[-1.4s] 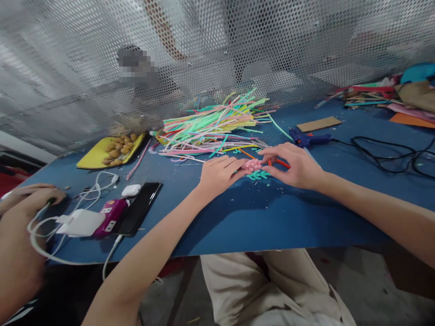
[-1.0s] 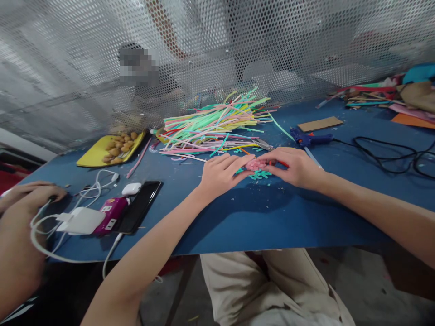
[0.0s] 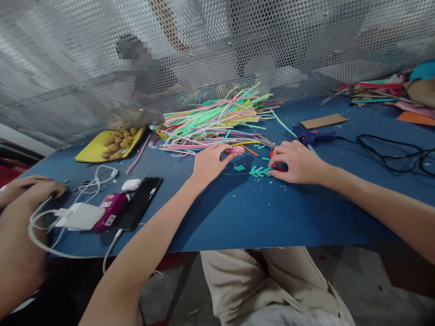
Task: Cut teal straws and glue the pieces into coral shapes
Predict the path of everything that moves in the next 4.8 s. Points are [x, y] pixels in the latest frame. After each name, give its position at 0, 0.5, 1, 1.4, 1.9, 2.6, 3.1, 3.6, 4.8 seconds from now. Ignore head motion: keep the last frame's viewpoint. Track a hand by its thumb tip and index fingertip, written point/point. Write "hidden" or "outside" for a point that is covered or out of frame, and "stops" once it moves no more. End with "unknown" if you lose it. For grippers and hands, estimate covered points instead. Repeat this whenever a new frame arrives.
teal straw coral branch: [260, 171] [260, 170] [263, 185] stops
short teal straw piece: [264, 158] [264, 158] [264, 158] [264, 158] [264, 158] [264, 158] [264, 158] [266, 153] [262, 174]
left hand: [236, 155]/[232, 150] [234, 158]/[234, 150] [232, 159]/[232, 155] [233, 162]/[235, 151] [232, 161]/[228, 154] [231, 161]/[230, 158] [243, 169]/[241, 170] [240, 178]/[239, 180] [246, 170]/[245, 167]
right hand: [270, 172]/[273, 170] [269, 170]/[272, 171] [271, 182]/[276, 182] [274, 180]/[281, 182] [278, 186]/[280, 188] [272, 176]/[271, 177] [266, 162]/[268, 159] [270, 155]/[269, 156] [269, 174]/[263, 177]

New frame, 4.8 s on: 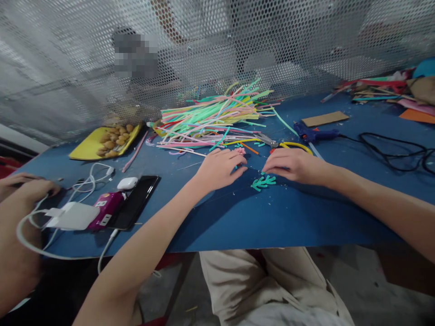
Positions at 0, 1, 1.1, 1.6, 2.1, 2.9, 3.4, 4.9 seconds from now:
teal straw coral branch: [263, 182] [260, 183] [260, 183] [260, 169] [260, 168] [266, 162] [267, 160] [261, 190]
left hand: [246, 169]/[245, 165] [246, 184]/[246, 185] [245, 182]/[245, 182] [247, 172]/[249, 171] [249, 169]/[250, 168] [249, 166]/[252, 163] [247, 167]/[253, 161] [258, 181]/[258, 174]
right hand: [270, 172]/[264, 176] [265, 180]/[265, 181] [265, 179]/[266, 179] [270, 166]/[271, 167] [267, 167]/[270, 171] [267, 172]/[267, 169] [271, 170]/[268, 165] [267, 176]/[269, 175]

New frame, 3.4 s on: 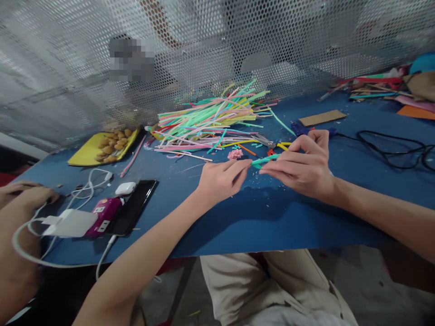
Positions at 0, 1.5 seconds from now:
teal straw coral branch: [263, 162] [259, 192]
left hand: [244, 169]/[250, 163] [256, 183]/[255, 177]
right hand: [268, 172]/[264, 167] [264, 178]/[266, 177]

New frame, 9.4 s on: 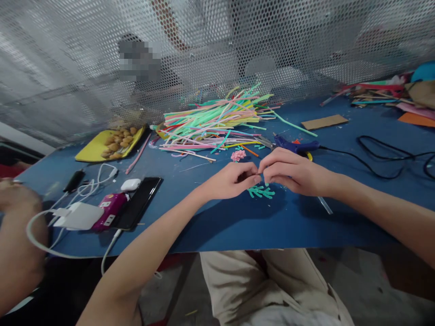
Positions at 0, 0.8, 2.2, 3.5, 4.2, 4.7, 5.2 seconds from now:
teal straw coral branch: [260, 191] [268, 185] [271, 182] [273, 183] [274, 180] [272, 180] [269, 179]
left hand: [261, 182]/[257, 185] [250, 179]/[250, 180] [248, 177]/[251, 176] stops
right hand: [269, 182]/[265, 184] [274, 169]/[266, 171] [275, 175]/[272, 158] [272, 179]/[281, 166] [277, 167]/[275, 164] [272, 175]/[275, 178] [270, 173]/[276, 177]

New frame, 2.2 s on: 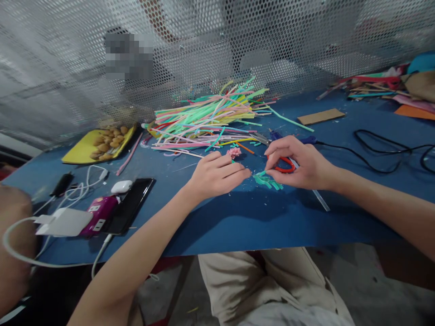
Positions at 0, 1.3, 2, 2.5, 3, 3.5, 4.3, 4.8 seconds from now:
teal straw coral branch: [267, 181] [269, 182] [270, 179] [267, 179] [264, 178] [269, 173] [259, 158] [259, 159]
left hand: [243, 176]/[246, 175] [242, 178]/[252, 177] [242, 173]/[251, 175] [244, 174]/[250, 175] [243, 175]/[249, 174] [246, 174]/[251, 171] [245, 165]/[245, 162] [245, 167]/[245, 163]
right hand: [271, 174]/[267, 156] [267, 178]/[277, 165] [272, 166]/[271, 162] [268, 174]/[271, 177] [265, 172]/[271, 176] [271, 157]/[274, 165] [268, 160]/[267, 156] [267, 162]/[267, 156]

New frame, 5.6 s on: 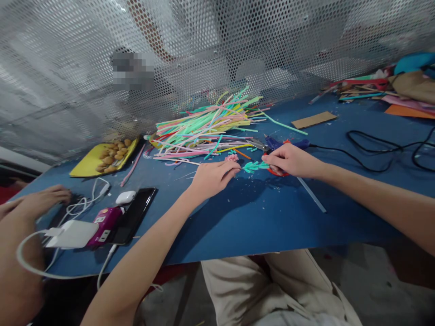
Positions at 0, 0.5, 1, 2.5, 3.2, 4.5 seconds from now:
teal straw coral branch: [255, 167] [253, 173] [252, 182] [255, 193] stops
short teal straw piece: hidden hidden hidden [244, 169] [251, 166] [252, 173]
left hand: [236, 171]/[238, 170] [239, 178]/[238, 184] [239, 186]/[237, 189] [238, 172]/[237, 171] [243, 172]/[244, 168] [247, 175]/[247, 173]
right hand: [260, 161]/[281, 175] [265, 177]/[266, 173] [264, 184]/[267, 184] [258, 173]/[253, 169] [256, 168]/[251, 162] [255, 172]/[256, 175]

